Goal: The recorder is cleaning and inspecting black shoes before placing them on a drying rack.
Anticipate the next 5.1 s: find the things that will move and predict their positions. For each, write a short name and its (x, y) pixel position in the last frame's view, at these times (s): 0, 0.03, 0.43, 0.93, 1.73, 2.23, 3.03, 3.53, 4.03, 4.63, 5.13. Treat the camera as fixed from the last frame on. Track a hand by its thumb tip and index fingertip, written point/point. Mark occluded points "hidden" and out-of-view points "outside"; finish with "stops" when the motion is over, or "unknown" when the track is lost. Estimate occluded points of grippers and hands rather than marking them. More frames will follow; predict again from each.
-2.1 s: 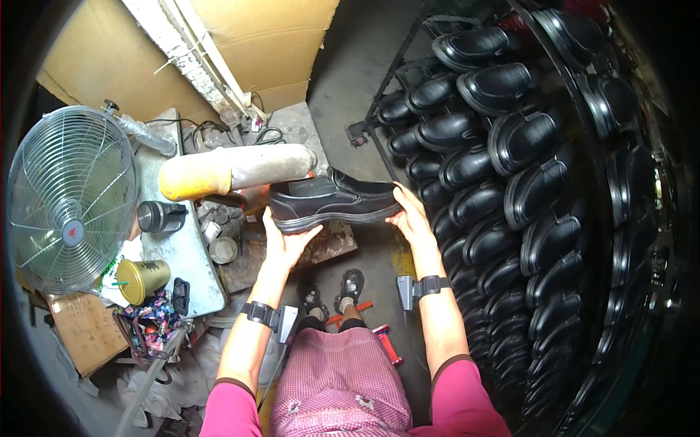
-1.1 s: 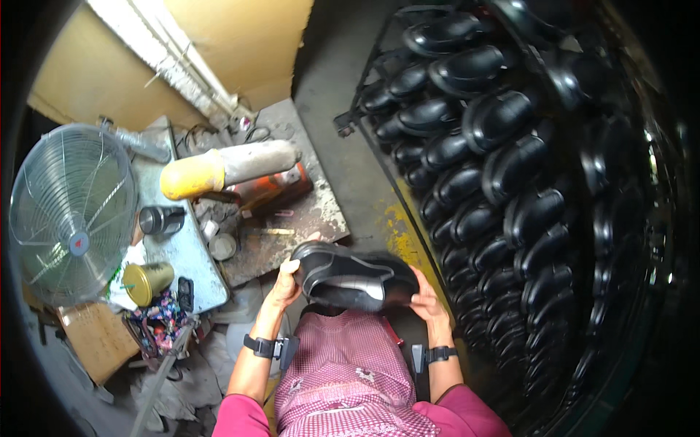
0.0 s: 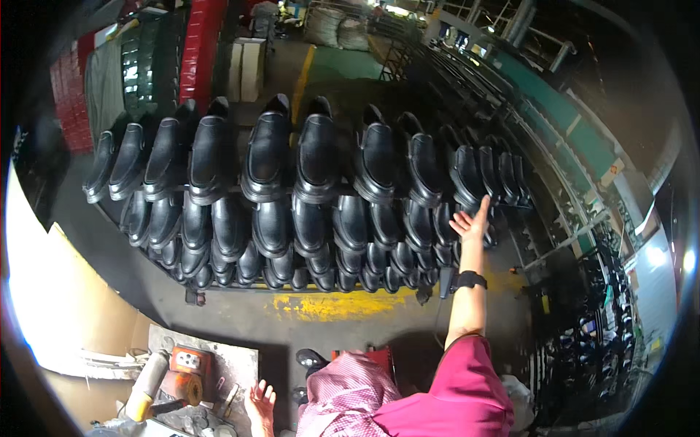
black leather slip-on shoe: (465, 173) (465, 173) (485, 172) (246, 324) (208, 354) (202, 350) (178, 344) (198, 344) (188, 347) (204, 348) (260, 376)
left hand: (247, 388)/(254, 382) (248, 388)/(256, 383) (255, 395)/(260, 391) (267, 406)/(271, 403) (294, 429)/(294, 424) (292, 430)/(292, 425) (292, 429)/(292, 424) (292, 429)/(293, 424) (291, 429)/(291, 424) (289, 429)/(289, 425) (218, 395)/(222, 386)
right hand: (484, 194)/(469, 206) (487, 193)/(472, 206) (489, 230)/(476, 221) (287, 314)/(282, 304) (218, 332)/(220, 334) (210, 330)/(212, 334) (194, 346)/(185, 326) (214, 331)/(216, 336) (203, 336)/(205, 341) (223, 337)/(225, 342) (301, 355)/(284, 334)

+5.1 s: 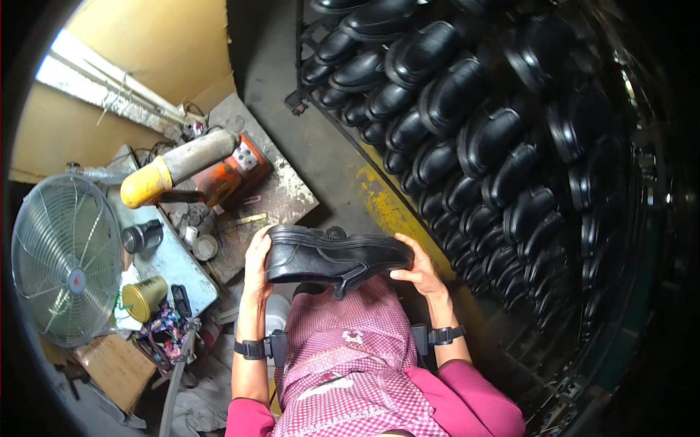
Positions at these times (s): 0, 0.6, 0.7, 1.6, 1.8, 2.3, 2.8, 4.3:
black leather slip-on shoe: (337, 258) (611, 300) (613, 314) (602, 280) (602, 280) hidden hidden hidden
black leather slip-on shoe: hidden hidden hidden (602, 305) (624, 319) (347, 197) (279, 177) (276, 159)
left hand: (268, 236)/(277, 226) (280, 244)/(285, 239) (269, 251)/(274, 247) (266, 259)/(267, 260) (263, 267)/(264, 269) (265, 290)/(269, 285) (269, 325)/(272, 320) (273, 316)/(276, 311)
right hand: (394, 274)/(396, 238) (564, 338)/(571, 326) (580, 339)/(582, 338) (598, 331)/(590, 335) (590, 351)/(596, 335) (400, 233)/(392, 227) (318, 187)/(314, 188) (308, 171)/(302, 173)

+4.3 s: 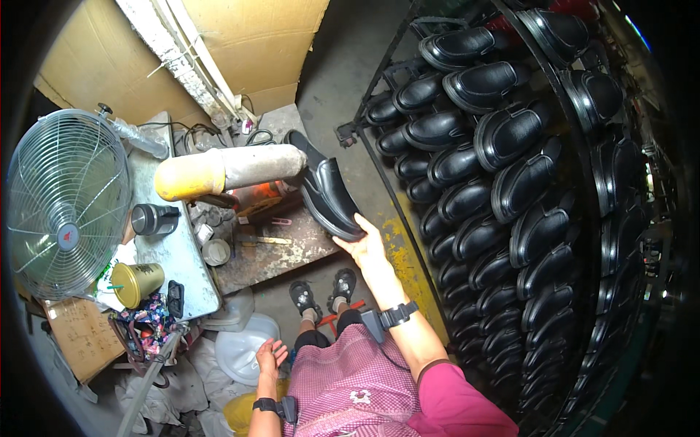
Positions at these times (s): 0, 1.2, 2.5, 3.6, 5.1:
black leather slip-on shoe: (327, 191) (335, 181) (328, 208) (332, 251) (589, 383)
left hand: (268, 343)/(272, 339) (273, 340)/(275, 336) (260, 213)/(281, 209) (264, 235)/(291, 235) (359, 248)/(359, 246)
right hand: (358, 215)/(349, 215) (353, 208)/(374, 188) (390, 196)/(378, 200) (392, 257)/(387, 235) (564, 416)/(549, 408)

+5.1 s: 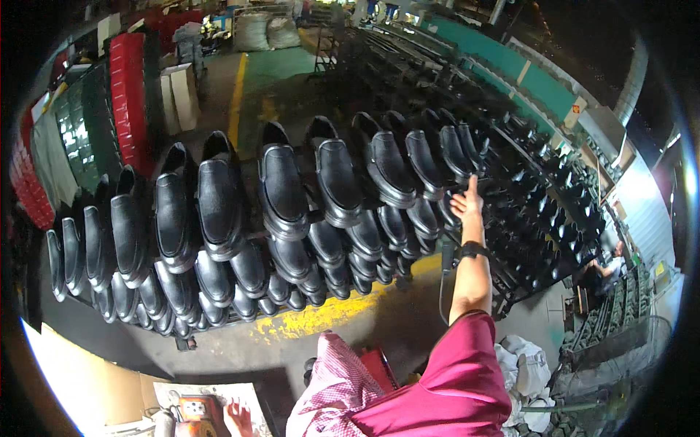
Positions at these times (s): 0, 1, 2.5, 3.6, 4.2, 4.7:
black leather slip-on shoe: (453, 151) (473, 136) (208, 376) (216, 394) (208, 395) (205, 392)
wheeled metal shoe rack: (262, 257) (273, 264) (131, 315) stops
left hand: (222, 400)/(227, 395) (155, 258)/(154, 253) outside outside stops
right hand: (475, 175)/(462, 193) (475, 202)/(461, 186) (226, 373)/(217, 353) (210, 374)/(214, 373) (200, 378)/(206, 381) (202, 377)/(209, 382)

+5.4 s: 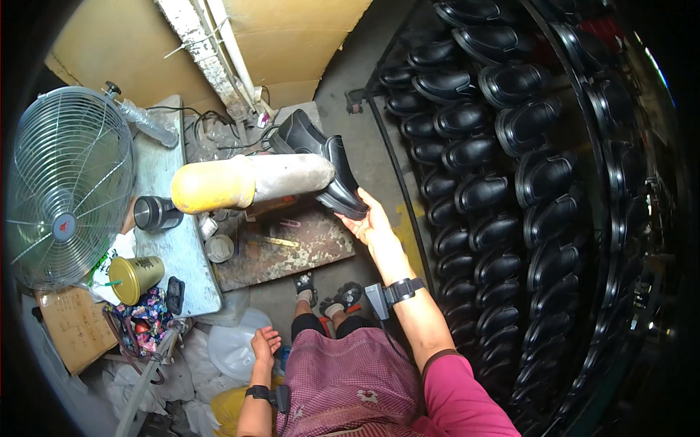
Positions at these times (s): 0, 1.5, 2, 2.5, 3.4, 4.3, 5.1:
black leather slip-on shoe: (326, 166) (580, 332) (580, 377) (571, 376) hidden hidden hidden
black leather slip-on shoe: hidden hidden (581, 399) (576, 394) (474, 301) (344, 196) (343, 201)
left hand: (259, 328)/(270, 327) (256, 280)/(267, 288) (306, 246)/(313, 258) (304, 260)/(314, 270) (272, 294)/(282, 300) (258, 327)/(268, 326) (254, 325)/(265, 325)
right hand: (361, 188)/(348, 195) (543, 398)/(549, 381) (570, 397)/(557, 392) (570, 405)/(555, 405) (480, 333)/(480, 314) (373, 222)/(359, 227) (355, 231)/(379, 215)

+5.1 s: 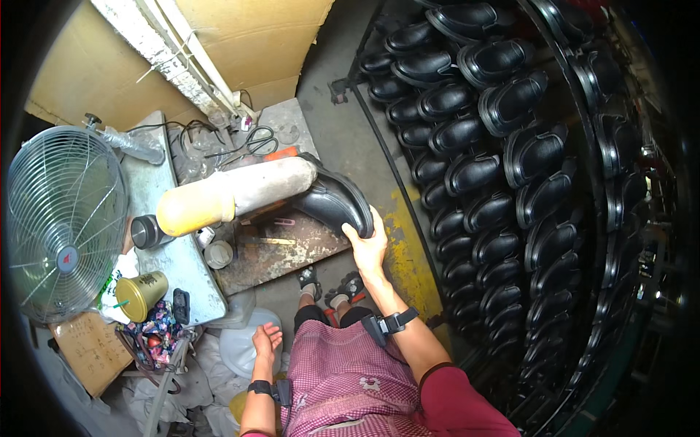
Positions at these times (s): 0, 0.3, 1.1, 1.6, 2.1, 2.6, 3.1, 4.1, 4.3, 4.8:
black leather slip-on shoe: (330, 199) (331, 185) (343, 212) (332, 207) (335, 202) (329, 206) (351, 210) (361, 212) (372, 260) (475, 313)
left hand: (260, 325)/(271, 324) (260, 323)/(271, 321) (264, 321)/(274, 318) (263, 320)/(274, 318) (263, 318)/(274, 317) (262, 317)/(273, 315) (262, 316)/(273, 314) (259, 307)/(271, 307) (269, 282)/(286, 280) (380, 269)/(383, 262)
right hand: (347, 226)/(369, 207) (346, 217)/(373, 196) (384, 220)/(377, 219) (370, 211)/(363, 211) (374, 214)/(368, 215) (369, 215)/(361, 214) (377, 236)/(392, 215) (380, 246)/(404, 225) (414, 292)/(427, 265) (504, 360)/(509, 330)

